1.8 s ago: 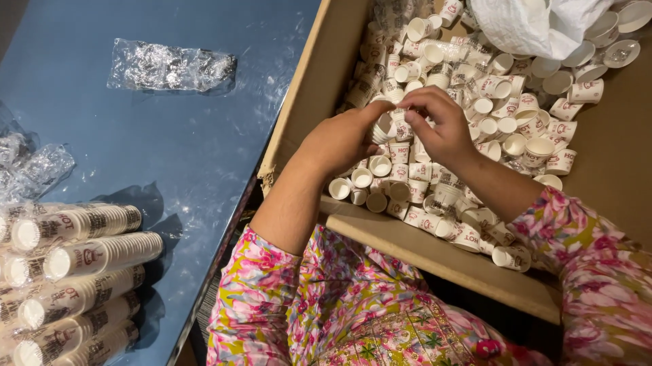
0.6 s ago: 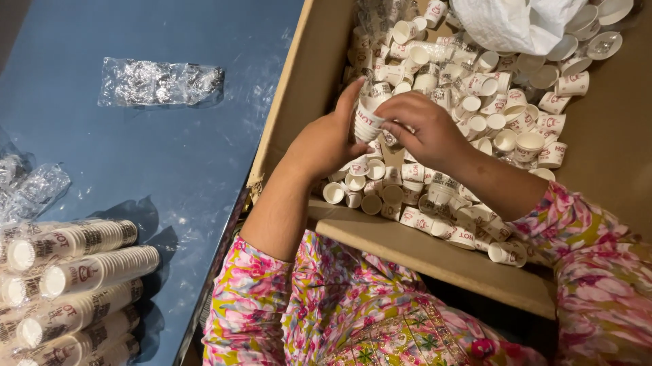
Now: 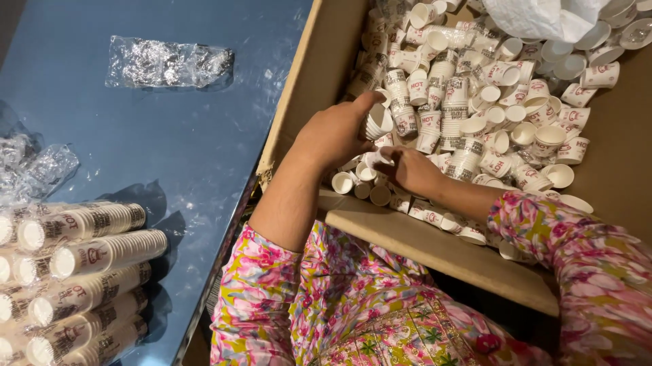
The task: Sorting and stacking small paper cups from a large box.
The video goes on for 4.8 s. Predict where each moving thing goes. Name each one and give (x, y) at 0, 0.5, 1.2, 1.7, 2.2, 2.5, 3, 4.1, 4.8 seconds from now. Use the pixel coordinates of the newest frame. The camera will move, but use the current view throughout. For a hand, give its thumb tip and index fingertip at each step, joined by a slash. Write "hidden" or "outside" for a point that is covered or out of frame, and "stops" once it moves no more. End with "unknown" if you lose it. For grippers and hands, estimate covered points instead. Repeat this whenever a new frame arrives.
stack of nested paper cups: (377, 120) (374, 131) (375, 115) (390, 127) (391, 128) (386, 127) (391, 130) (395, 119) (391, 112)
small printed paper cup: (383, 158) (374, 155) (420, 72) (398, 91) hidden hidden hidden hidden hidden
small printed paper cup: hidden hidden hidden hidden (495, 82) (406, 141) (403, 111) hidden hidden
left hand: (369, 146)/(379, 96) (364, 158)/(374, 109) (367, 144)/(366, 75) (389, 150)/(388, 65) (381, 150)/(398, 101) (378, 151)/(390, 104) (380, 152)/(388, 75) (384, 150)/(410, 87) (390, 138)/(399, 41)
right hand: (380, 173)/(381, 160) (380, 164)/(374, 148) (419, 82)/(439, 44) (403, 126)/(395, 77) (485, 85)/(498, 64) (403, 142)/(403, 127) (412, 122)/(408, 96) (434, 87)/(423, 79) (424, 96)/(414, 87)

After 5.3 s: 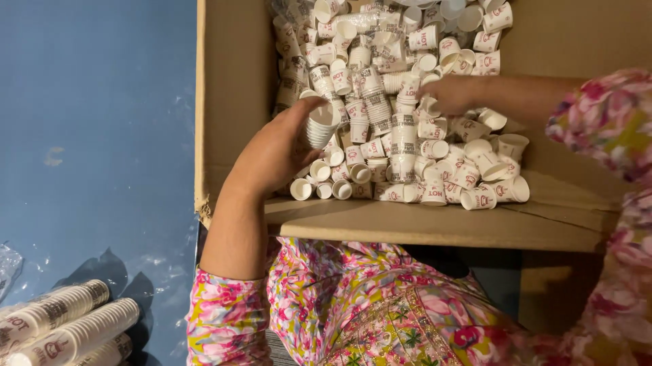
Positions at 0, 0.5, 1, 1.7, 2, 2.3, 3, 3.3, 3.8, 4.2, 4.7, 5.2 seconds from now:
stack of nested paper cups: (321, 125) (363, 99) (405, 97) (390, 87) (403, 88) (399, 100) (419, 98) (414, 86) (291, 148) (266, 161) (276, 168) (277, 171)
small printed paper cup: (430, 105) (402, 65) hidden hidden hidden hidden hidden hidden hidden hidden hidden hidden
small printed paper cup: hidden hidden hidden (429, 42) (408, 66) hidden hidden hidden hidden hidden hidden hidden
small printed paper cup: hidden hidden hidden hidden hidden hidden hidden hidden hidden (314, 166) (276, 153) hidden
left hand: (320, 154)/(321, 101) (363, 136)/(354, 62) (402, 127)/(404, 75) (384, 124)/(378, 39) (407, 129)/(411, 38) (388, 137)/(407, 77) (408, 136)/(427, 65) (405, 120)/(406, 52) (315, 175)/(269, 120) (286, 190)/(241, 140) (293, 196)/(247, 132) (288, 201)/(254, 142)
right hand: (427, 108)/(416, 100) (422, 64)/(406, 37) (455, 48)/(447, 53) (447, 41)/(447, 25) (430, 76)/(419, 63) (465, 139)/(470, 133) (428, 140)/(426, 144) (445, 202)/(455, 205) (341, 143)/(336, 135) (329, 170)/(312, 165) (303, 152)/(291, 151) (307, 121)/(298, 114)

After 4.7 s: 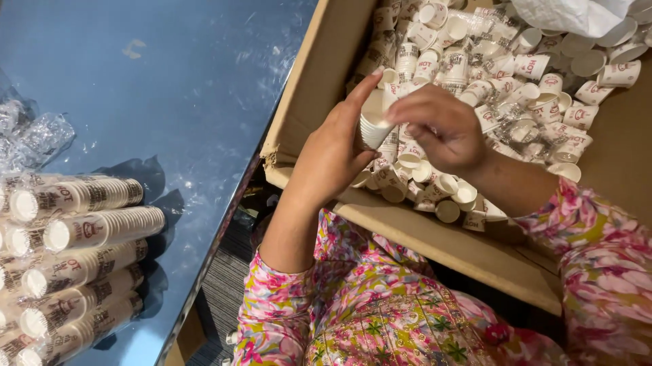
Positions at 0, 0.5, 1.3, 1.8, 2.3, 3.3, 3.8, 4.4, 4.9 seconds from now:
small printed paper cup: hidden hidden hidden (404, 65) (373, 99) hidden hidden hidden hidden
small printed paper cup: hidden hidden hidden hidden hidden hidden (382, 151) (391, 95) (388, 94)
left hand: (375, 158)/(369, 72) (362, 161)/(361, 87) (364, 154)/(355, 80) (364, 161)/(348, 76) (366, 159)/(362, 83) (364, 168)/(366, 80) (366, 163)/(359, 79) (365, 162)/(357, 86) (366, 155)/(362, 90)
right hand: (405, 117)/(395, 110) (397, 88)/(392, 77) (371, 155)/(372, 148) (419, 84)/(422, 53) (402, 139)/(410, 121) (403, 112)/(388, 102) (389, 161)/(386, 137) (412, 112)/(397, 98) (401, 146)/(404, 145)

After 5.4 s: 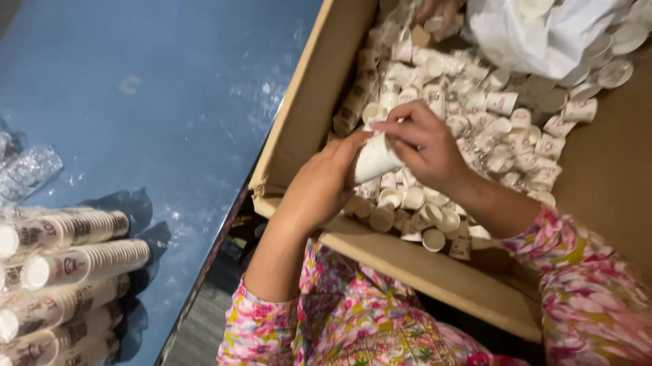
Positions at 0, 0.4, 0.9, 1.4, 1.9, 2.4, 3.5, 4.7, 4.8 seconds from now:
stack of nested paper cups: (375, 159) (369, 161) (380, 160) (369, 151) (361, 155) (371, 157) (359, 142) (358, 136) (359, 131)
small printed paper cup: hidden hidden hidden (398, 160) (401, 131) (385, 149) hidden hidden hidden
left hand: (351, 177)/(366, 128) (354, 179)/(363, 141) (362, 182)/(367, 139) (353, 185)/(355, 140) (351, 182)/(354, 140) (354, 191)/(360, 143) (354, 185)/(344, 135) (352, 177)/(336, 133) (352, 178)/(336, 131)
right hand: (398, 132)/(380, 119) (377, 191)/(363, 174) (371, 190)/(370, 188) (398, 147)/(396, 136) (414, 113)/(408, 104) (394, 119)/(388, 112) (407, 119)/(401, 104) (401, 130)/(385, 121) (405, 123)/(390, 110)

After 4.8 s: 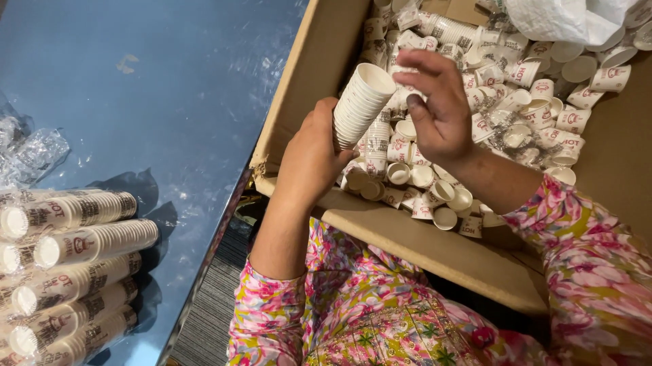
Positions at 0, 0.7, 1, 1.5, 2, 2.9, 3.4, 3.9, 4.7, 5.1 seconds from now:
stack of nested paper cups: (361, 106) (361, 104) (360, 104) (370, 105) (353, 94) (258, 203) (225, 261) (226, 269) (207, 282) (447, 78)
plastic-wrapped stack of cups: hidden hidden hidden hidden hidden hidden (79, 138) (89, 194) hidden hidden
small printed paper cup: hidden hidden (363, 142) (408, 55) (364, 62) hidden hidden hidden hidden hidden
left hand: (354, 155)/(337, 106) (353, 152)/(336, 104) (349, 150)/(336, 104) (357, 155)/(338, 106) (358, 147)/(335, 96) (278, 233)/(229, 198) (239, 275)/(208, 255) (241, 286)/(200, 262) (258, 263)/(215, 242) (433, 143)/(431, 75)
right hand: (410, 94)/(393, 80) (364, 160)/(353, 150) (363, 157)/(355, 148) (438, 56)/(433, 44) (423, 59)/(429, 40) unknown

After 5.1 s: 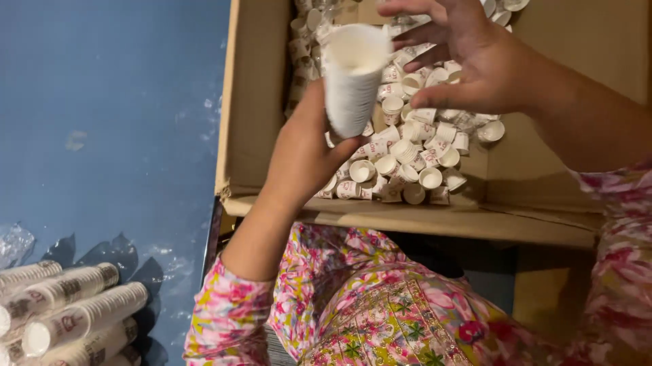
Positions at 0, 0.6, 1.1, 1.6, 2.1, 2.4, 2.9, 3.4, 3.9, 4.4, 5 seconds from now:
stack of nested paper cups: (354, 81) (356, 23) (354, 77) (338, 85) (386, 113) (378, 91) (377, 77) (399, 26) (418, 21) (392, 57) (386, 121)
clear printed plastic sleeve: hidden (416, 93) (450, 68) (449, 51) (371, 43) (337, 78) (338, 100) (341, 143) (337, 102) (349, 103) (379, 129)
left hand: (364, 140)/(339, 83) (378, 82)/(354, 23) (370, 138)/(376, 61) (369, 145)/(373, 64) (381, 171)/(397, 128) (379, 143)/(377, 101) (368, 116)/(365, 84) (357, 102)/(349, 92) (374, 112)/(350, 69) (385, 129)/(348, 41) (394, 149)/(388, 61)
right hand: (409, 95)/(395, 1) (428, 105)/(429, 99) (463, 50)/(444, 50) (441, 23)/(420, 25) (406, 47)/(401, 32) (394, 123)/outside (385, 123)/outside (386, 88)/outside (394, 83)/outside (429, 70)/(442, 31) (377, 121)/(377, 48)

